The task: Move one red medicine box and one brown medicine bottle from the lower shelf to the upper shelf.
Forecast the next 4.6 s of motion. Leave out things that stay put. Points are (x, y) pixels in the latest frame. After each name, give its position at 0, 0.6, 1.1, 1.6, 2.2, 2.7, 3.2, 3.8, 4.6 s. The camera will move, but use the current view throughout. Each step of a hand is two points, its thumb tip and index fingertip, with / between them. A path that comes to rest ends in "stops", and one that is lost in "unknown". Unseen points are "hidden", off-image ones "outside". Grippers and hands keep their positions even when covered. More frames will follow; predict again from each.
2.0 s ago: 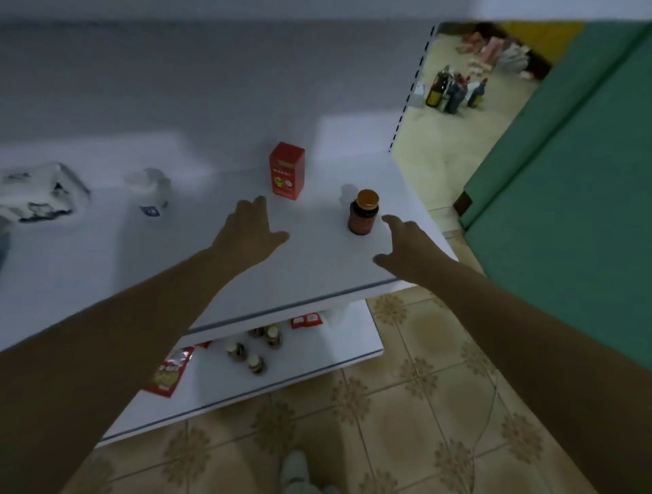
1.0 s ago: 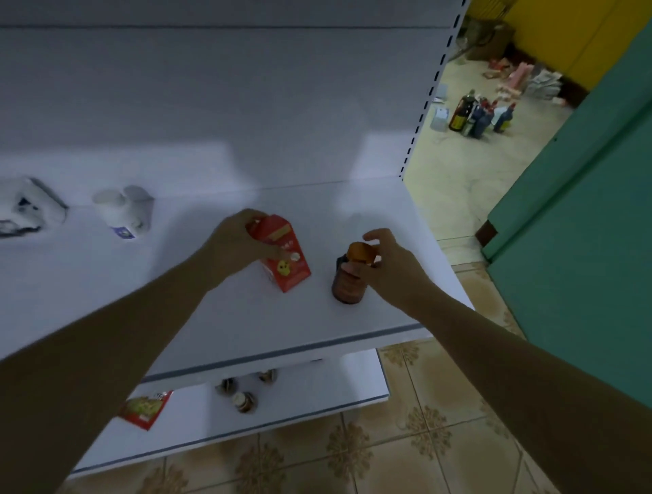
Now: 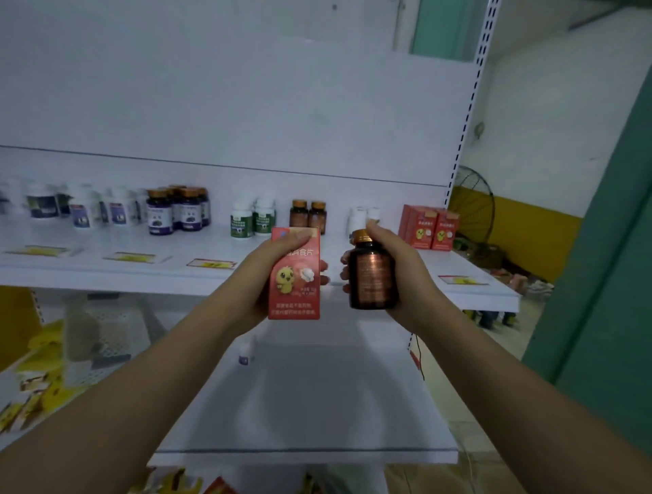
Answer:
red medicine box with yellow chick: (294, 274) (271, 251) (250, 251) (231, 236) (245, 211) (250, 212) (265, 219) (414, 231) (437, 235)
brown medicine bottle with orange cap: (371, 271) (353, 244) (344, 248) (313, 239) (300, 223) stops
left hand: (312, 237)/(322, 246) (286, 214)/(295, 220) (264, 214)/(278, 221) (241, 203)/(255, 210) (253, 189)/(256, 195) (257, 193)/(261, 195) (276, 202)/(275, 201) (428, 221)/(412, 213) (445, 222)/(421, 214)
right hand: (363, 225)/(351, 243) (346, 185)/(328, 217) (337, 203)/(325, 222) (302, 219)/(303, 220) (291, 214)/(298, 210) (290, 212)/(302, 207) (304, 214)/(317, 210) (453, 248)/(455, 245) (478, 253)/(473, 242)

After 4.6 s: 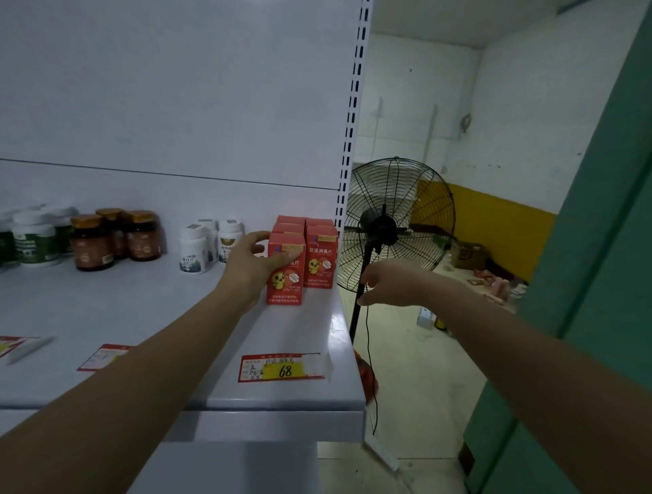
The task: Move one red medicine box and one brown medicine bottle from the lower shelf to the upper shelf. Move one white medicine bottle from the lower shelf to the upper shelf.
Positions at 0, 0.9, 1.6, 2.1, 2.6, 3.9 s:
white medicine bottle with blue label: (57, 426) (57, 426) (57, 426) (57, 426) (57, 426) outside
left hand: (296, 250)/(274, 234) (241, 292)/(208, 279) outside outside outside outside
right hand: (355, 298)/(360, 277) (316, 295)/(323, 287) outside/(45, 425) outside outside/(2, 468) outside

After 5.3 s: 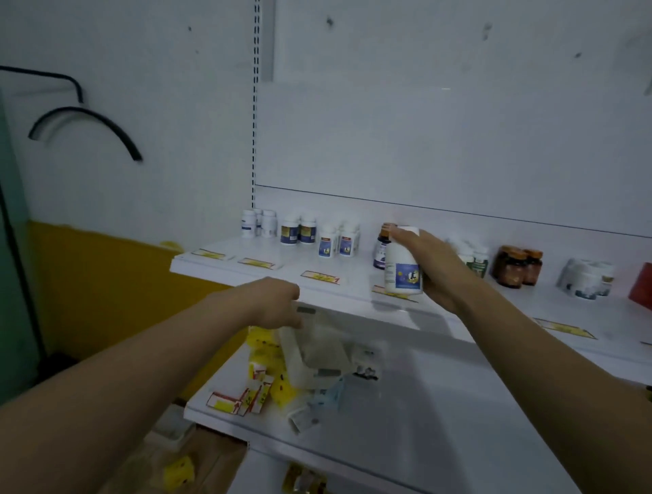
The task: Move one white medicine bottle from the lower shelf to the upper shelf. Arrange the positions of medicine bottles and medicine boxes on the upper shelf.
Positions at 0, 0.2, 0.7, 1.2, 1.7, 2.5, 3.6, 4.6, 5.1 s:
white medicine bottle with blue label: (403, 262) (358, 248) (346, 247) stops
left hand: (308, 317)/(300, 293) (285, 275)/(280, 255) (288, 251)/(290, 239) (294, 255)/(292, 246) (292, 252)/(290, 244) (282, 261)/(276, 251) (254, 284)/(247, 269) (241, 233)/(243, 221) (248, 238)/(255, 232)
right hand: (389, 230)/(382, 233) (350, 222)/(347, 228) (340, 231)/(347, 230) (338, 234)/(349, 230) (339, 233)/(355, 226) (348, 262)/(365, 261) (330, 279)/(341, 262) (263, 224)/(271, 222) (268, 225)/(277, 222)

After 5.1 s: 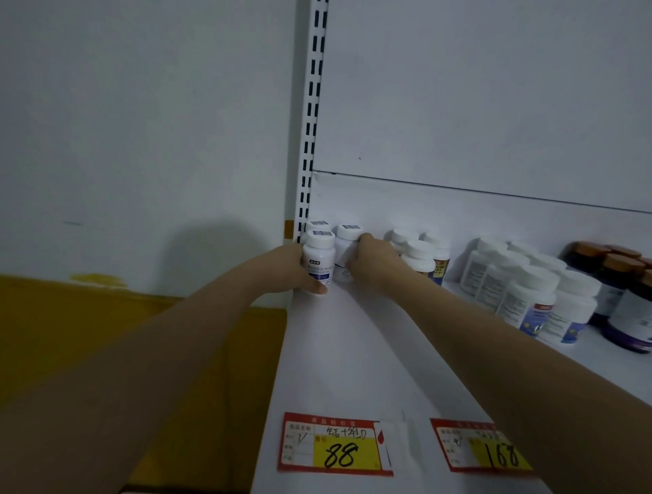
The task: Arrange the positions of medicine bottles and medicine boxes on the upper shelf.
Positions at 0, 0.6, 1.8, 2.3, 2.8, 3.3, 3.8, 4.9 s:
left hand: (326, 297)/(324, 273) (396, 261)/(378, 191) (413, 306)/(398, 278) (533, 294)/(498, 250) (557, 345)/(521, 307) (551, 350)/(514, 311) outside outside
right hand: (354, 258)/(362, 246) (451, 213)/(448, 203) (432, 284)/(432, 287) (632, 217)/(603, 196) (567, 335)/(557, 320) (559, 333)/(568, 327) outside outside

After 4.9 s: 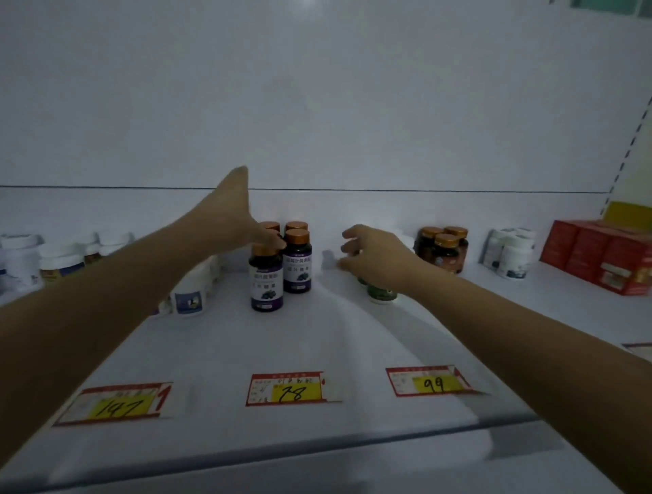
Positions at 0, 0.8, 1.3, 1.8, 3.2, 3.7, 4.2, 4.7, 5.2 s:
brown medicine bottle with orange cap: (444, 254) (444, 254) (444, 254) (445, 258) (457, 259) stops
left hand: (291, 239)/(249, 167) (392, 306)/(369, 275) (408, 266)/(361, 213) (464, 288)/(427, 269) (486, 265)/(445, 234) (533, 280)/(519, 268) (540, 279)/(513, 259) (595, 236)/(560, 208) (607, 231)/(621, 245)
right hand: (335, 258)/(342, 233) (418, 277)/(414, 274) (450, 276)/(448, 274) (489, 272)/(479, 266) (524, 231)/(514, 232) (539, 264)/(529, 261) (539, 261)/(528, 264) (638, 178)/(617, 165) (642, 275)/(620, 255)

